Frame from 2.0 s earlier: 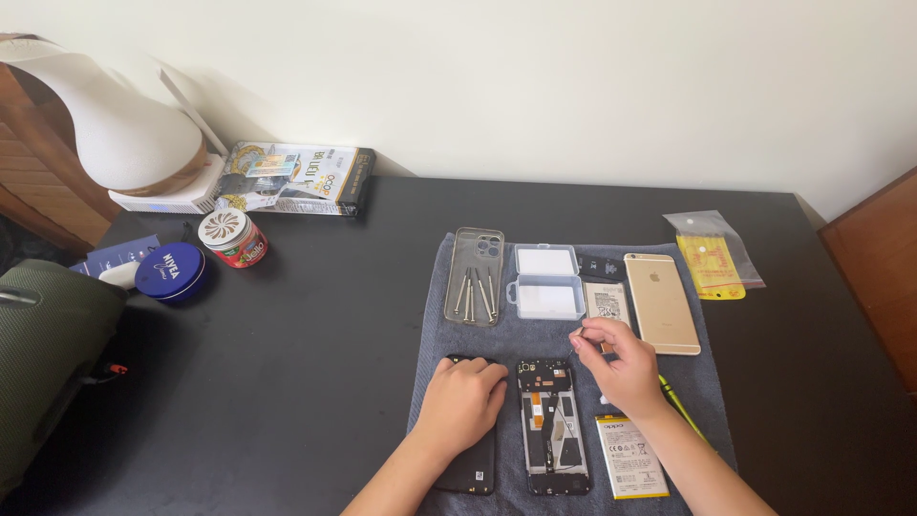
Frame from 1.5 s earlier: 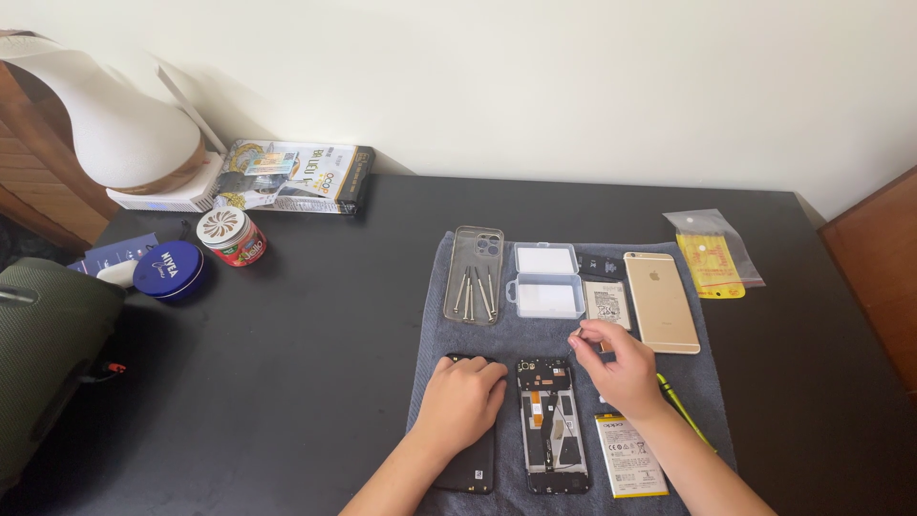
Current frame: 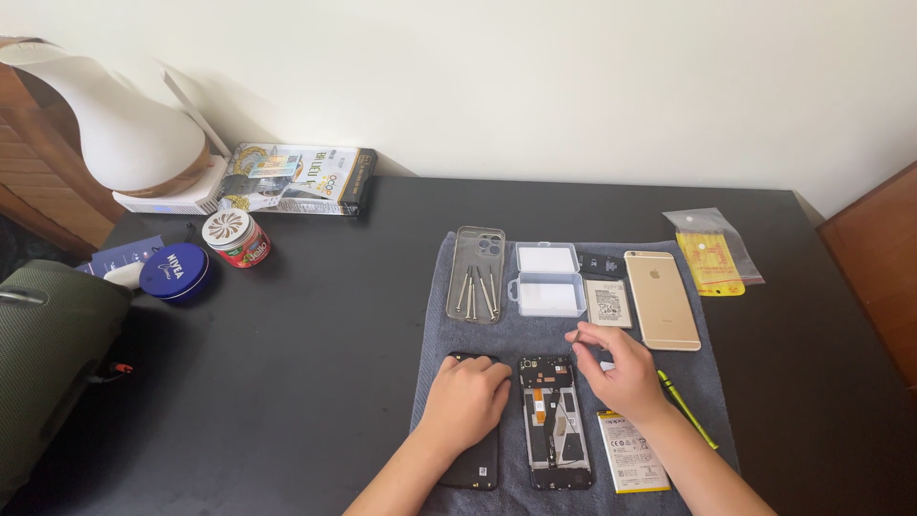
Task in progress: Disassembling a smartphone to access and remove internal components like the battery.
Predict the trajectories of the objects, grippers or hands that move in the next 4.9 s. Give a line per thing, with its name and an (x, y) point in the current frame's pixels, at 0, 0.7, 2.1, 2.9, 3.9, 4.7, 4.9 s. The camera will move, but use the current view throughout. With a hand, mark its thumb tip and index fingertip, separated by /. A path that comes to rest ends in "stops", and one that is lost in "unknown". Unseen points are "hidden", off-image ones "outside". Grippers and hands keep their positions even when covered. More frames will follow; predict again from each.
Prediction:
SIM card tray: hidden hidden hidden (588, 373) (588, 294) (544, 285) (544, 285)
thin metal screwdriver: (577, 337) (579, 336) hidden hidden (596, 366) stops
left hand: (503, 381)/(502, 381) (500, 375)/(500, 374) (530, 385)/(526, 367) (530, 385)/(527, 364) (530, 389)/(530, 344) (518, 382)/(525, 355) (519, 386)/(526, 361)
right hand: (579, 349)/(581, 327) (578, 348)/(581, 326) (580, 378)/(573, 362) (582, 381)/(582, 374) (602, 303)/(600, 297) (624, 372)/(623, 358) (636, 402)/(632, 386)

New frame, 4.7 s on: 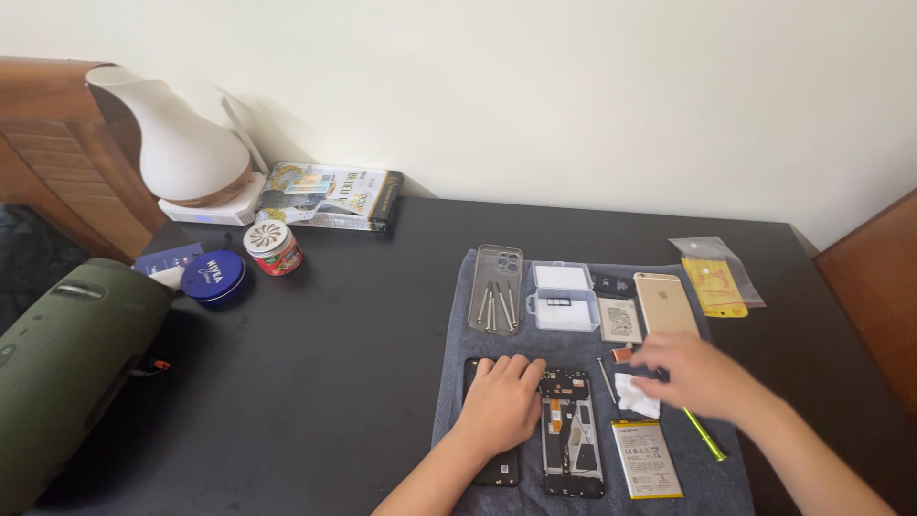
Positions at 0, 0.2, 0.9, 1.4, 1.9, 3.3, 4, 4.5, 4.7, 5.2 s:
thin metal screwdriver: (608, 380) (608, 380) (608, 380) (600, 353) (617, 358) (602, 347) (596, 349) stops
left hand: (533, 392)/(540, 366) (534, 396)/(541, 372) (522, 401)/(542, 373) (524, 405)/(546, 376) (521, 405)/(543, 377) (519, 406)/(540, 385) stops
right hand: (633, 386)/(631, 374) (645, 416)/(640, 401) (607, 369)/(612, 359) (603, 364)/(589, 342) (620, 344)/(613, 323) (597, 356)/(602, 339) (591, 362)/(600, 335) (591, 361)/(602, 336) (592, 361)/(602, 336) (590, 365)/(595, 339)

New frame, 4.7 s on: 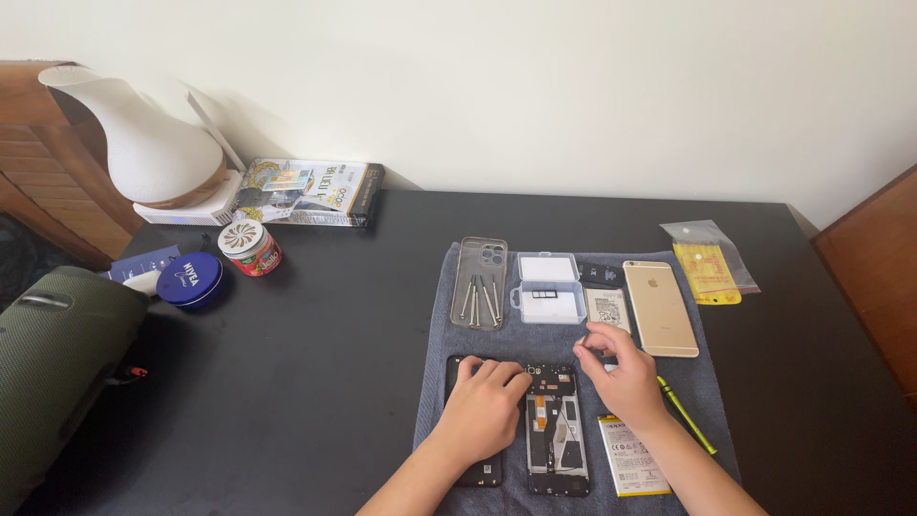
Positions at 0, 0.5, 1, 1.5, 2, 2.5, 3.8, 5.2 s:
left hand: (504, 403)/(526, 381) (504, 403)/(526, 380) (503, 403)/(525, 382) (503, 403)/(525, 381) (503, 402)/(525, 383) (504, 403)/(526, 382) (519, 443)/(535, 373) (519, 442)/(536, 374)

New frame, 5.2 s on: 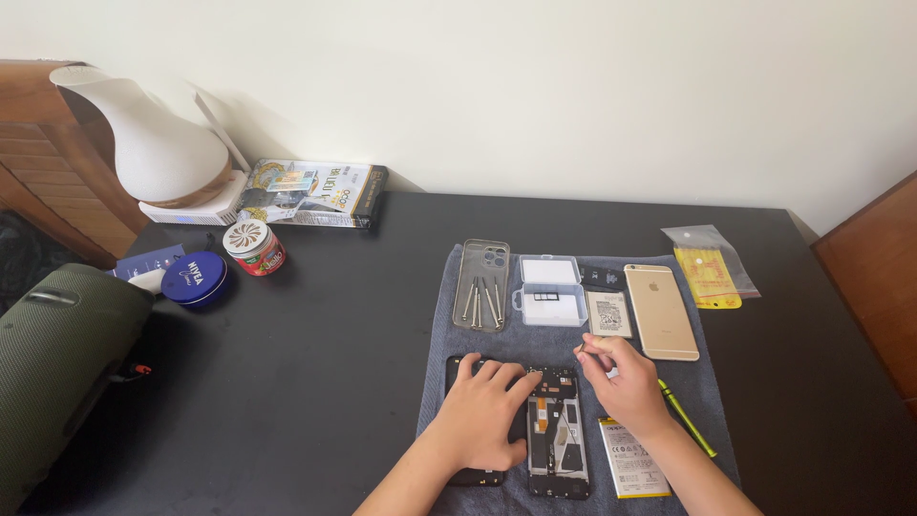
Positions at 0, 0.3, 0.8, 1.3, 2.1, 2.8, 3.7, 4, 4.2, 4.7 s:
left hand: (521, 443)/(537, 375) (521, 442)/(537, 376) (521, 443)/(537, 376) (519, 442)/(536, 378) (516, 440)/(535, 379) (515, 441)/(535, 379) (530, 465)/(537, 377) stops

